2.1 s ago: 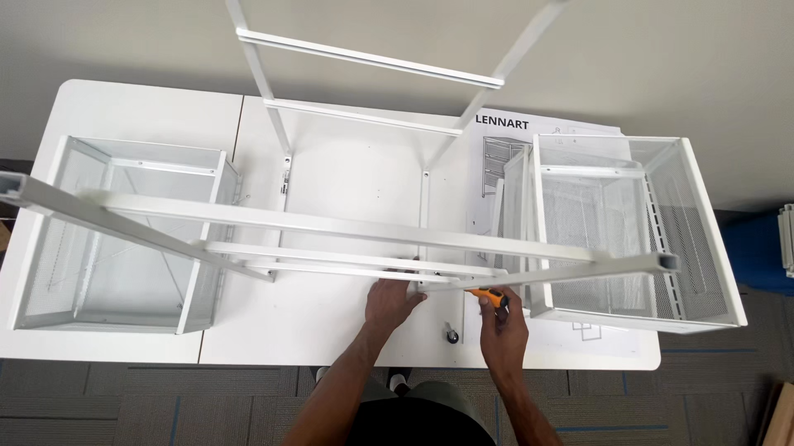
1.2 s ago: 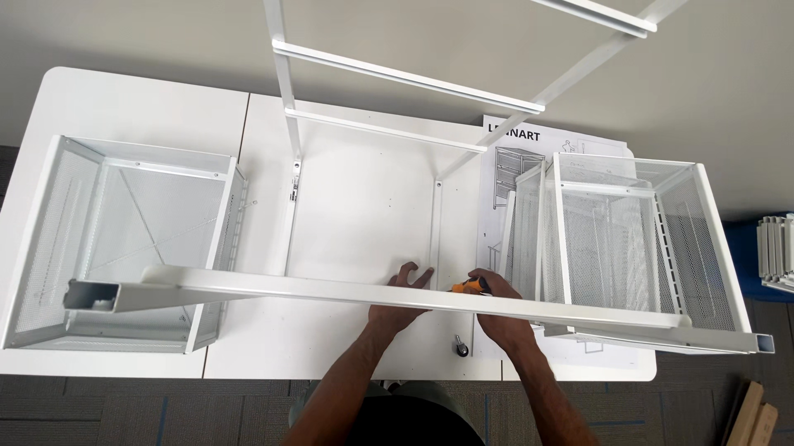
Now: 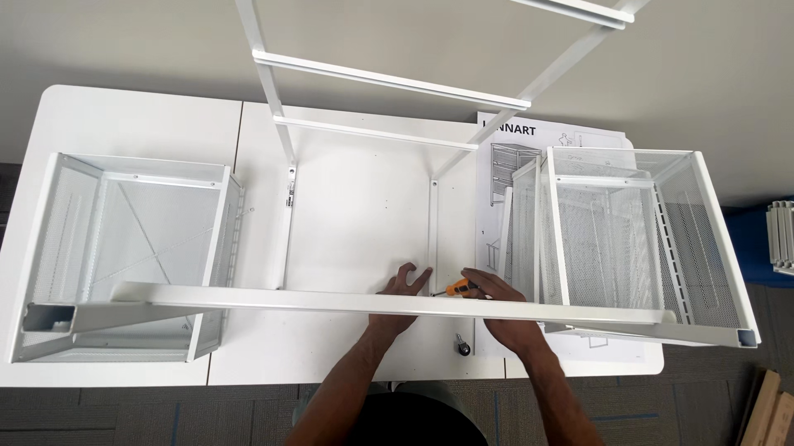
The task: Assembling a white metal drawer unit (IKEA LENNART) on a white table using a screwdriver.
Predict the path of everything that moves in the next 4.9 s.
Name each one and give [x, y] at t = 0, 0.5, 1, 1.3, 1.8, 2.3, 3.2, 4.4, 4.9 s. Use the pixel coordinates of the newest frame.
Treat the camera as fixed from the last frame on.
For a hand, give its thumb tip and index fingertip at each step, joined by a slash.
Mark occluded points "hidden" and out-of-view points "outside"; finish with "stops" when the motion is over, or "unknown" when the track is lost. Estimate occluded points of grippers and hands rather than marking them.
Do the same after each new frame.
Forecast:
left hand: [419, 305]/[428, 272] [417, 307]/[428, 272] [418, 304]/[428, 272] [427, 305]/[429, 272] [432, 306]/[430, 271] [434, 306]/[430, 272] [433, 305]/[430, 269] [431, 303]/[425, 271] [437, 307]/[430, 276]
right hand: [475, 288]/[463, 272] [459, 287]/[473, 284] [471, 292]/[466, 276] [476, 293]/[464, 283] [469, 286]/[477, 286] [473, 303]/[461, 286] [471, 297]/[460, 275] [478, 290]/[475, 270] [464, 286]/[465, 279]

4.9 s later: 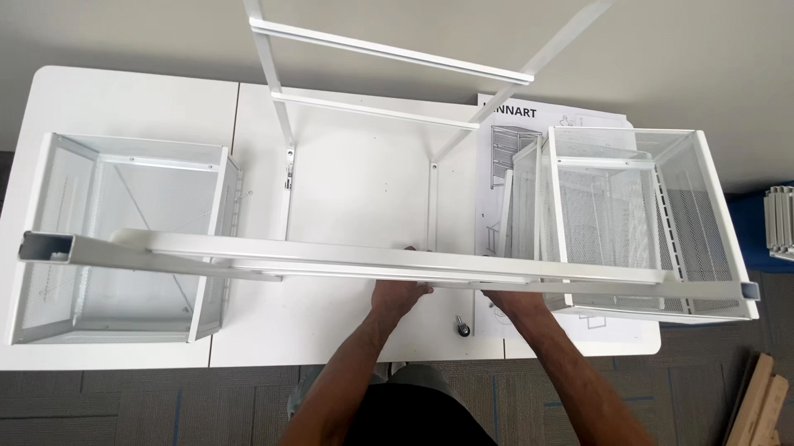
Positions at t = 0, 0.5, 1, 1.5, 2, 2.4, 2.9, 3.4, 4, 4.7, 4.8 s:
right hand: [461, 268]/[462, 261] [472, 279]/[477, 283] [476, 276]/[470, 272] [477, 278]/[485, 275] [480, 282]/[486, 279] [467, 282]/[469, 276] [472, 284]/[457, 263] [481, 285]/[479, 270] [469, 280]/[474, 267] [464, 287]/[453, 270] [470, 283]/[451, 279]

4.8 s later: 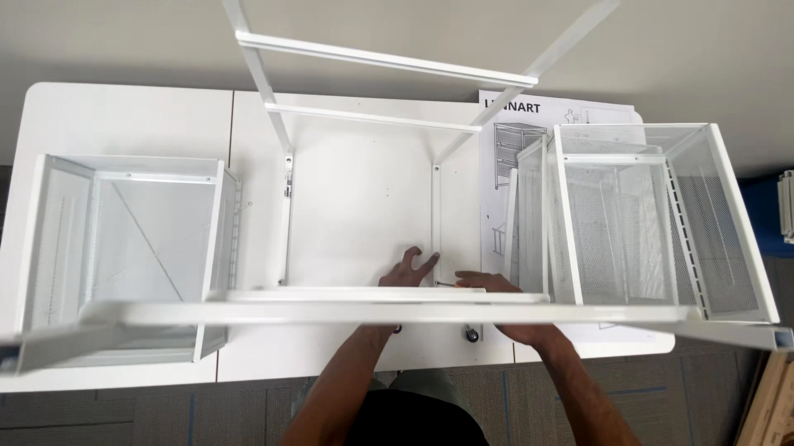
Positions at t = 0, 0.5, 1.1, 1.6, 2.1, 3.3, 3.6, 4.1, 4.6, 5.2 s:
right hand: [478, 291]/[458, 286] [465, 285]/[465, 270] [483, 283]/[469, 258] [471, 287]/[466, 270] [479, 281]/[461, 264] [480, 292]/[471, 260] [469, 283]/[465, 268] [458, 283]/[472, 267] [470, 289]/[456, 271] [475, 282]/[475, 272]

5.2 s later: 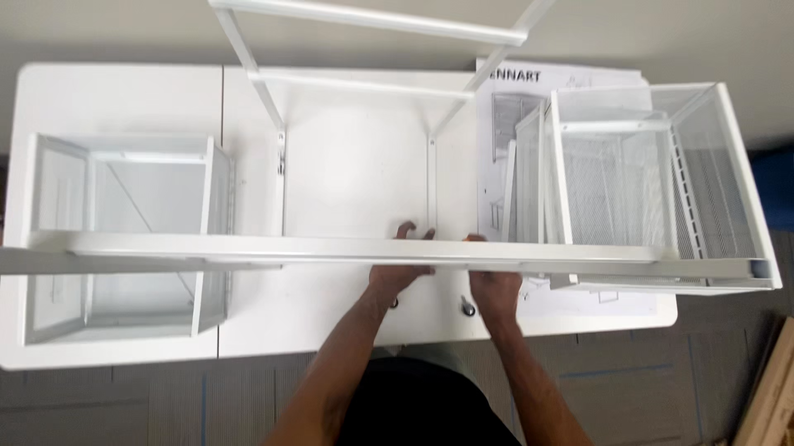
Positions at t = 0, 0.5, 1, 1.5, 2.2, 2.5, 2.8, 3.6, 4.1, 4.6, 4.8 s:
orange-handled screwdriver: [450, 252] [451, 252] [459, 255] [466, 257] [488, 263] [497, 266] [484, 272] [463, 261] stops
left hand: [433, 265]/[428, 229] [431, 274]/[431, 232] [431, 269]/[430, 232] [430, 273]/[430, 234] [434, 269]/[430, 234] [431, 272]/[431, 232] [421, 268]/[421, 232] [257, 311]/[222, 290] [255, 282]/[246, 244] [246, 284]/[227, 248] [247, 280]/[223, 246]
right hand: [467, 252]/[468, 242] [464, 263]/[445, 244] [460, 261]/[457, 243] [466, 257]/[457, 241] [483, 269]/[490, 274] [490, 268]/[504, 267] [477, 275]/[482, 259] [482, 264]/[492, 238] [462, 296]/[482, 267] [465, 304]/[521, 272] [469, 309]/[510, 268]

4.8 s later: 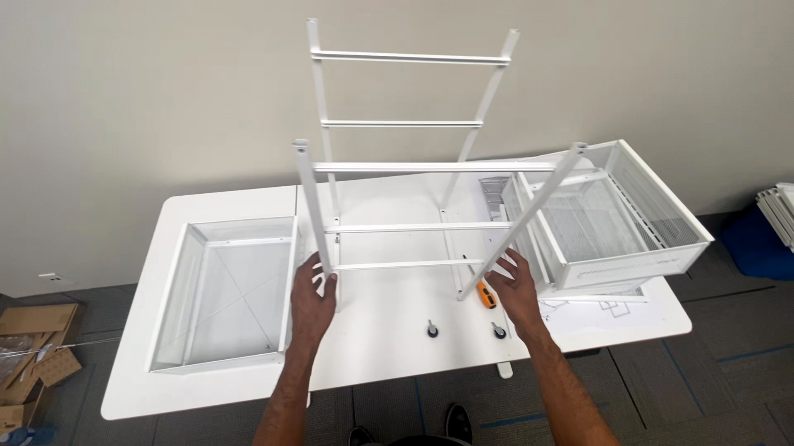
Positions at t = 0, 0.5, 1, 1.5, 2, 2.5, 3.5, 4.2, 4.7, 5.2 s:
stack of white mesh drawers: [599, 219] [599, 219] [599, 219] [599, 219] [599, 219] [599, 219] [586, 214] [584, 219] [576, 218] [553, 215]
flat white mesh top panel: [577, 260] [577, 260] [577, 260] [577, 260] [577, 260] [577, 260] hidden hidden [583, 242] [575, 250]
left hand: [333, 275]/[318, 253] [359, 357]/[351, 337] [407, 377]/[405, 358] [440, 353]/[433, 336] [448, 368]/[435, 350] [481, 353]/[480, 349] [539, 262]/[526, 254] [537, 260]/[522, 258] [522, 269]/[511, 266] [492, 255]/[493, 260]
right hand: [486, 274]/[509, 250] [492, 332]/[513, 304] [488, 312]/[497, 287] [523, 333]/[536, 302] [524, 352]/[531, 321] [613, 354]/[604, 344] [647, 244]/[632, 248] [622, 265]/[618, 265] [634, 253]/[622, 258] [639, 279]/[646, 277]

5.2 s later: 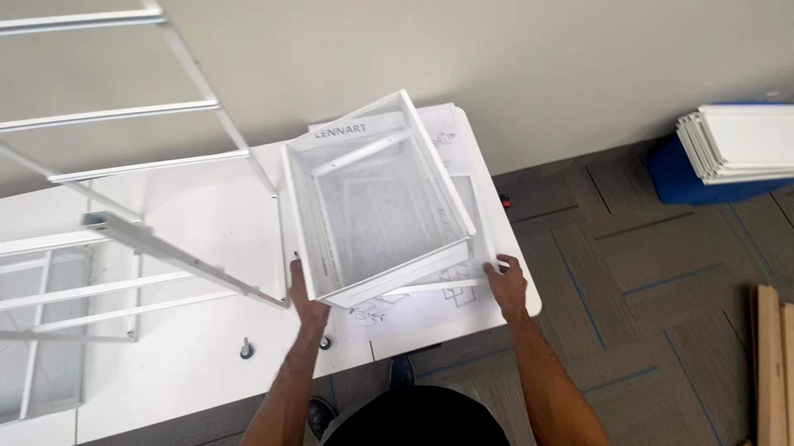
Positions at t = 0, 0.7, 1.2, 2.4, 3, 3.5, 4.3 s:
stack of white mesh drawers: [376, 204] [355, 201] [364, 202] [376, 198] [338, 264] stops
flat white mesh top panel: [424, 233] [442, 224] [489, 223] [558, 132] [477, 205] [196, 348] outside
left hand: [299, 263]/[308, 265] [314, 282]/[300, 274] [316, 275]/[302, 269] [314, 263]/[311, 255] [295, 411]/[304, 382] outside outside
right hand: [485, 265]/[499, 258] [508, 243]/[502, 252] [558, 251]/[553, 255] [595, 238]/[591, 230] [490, 351]/[498, 327] outside [43, 334]/[63, 224]

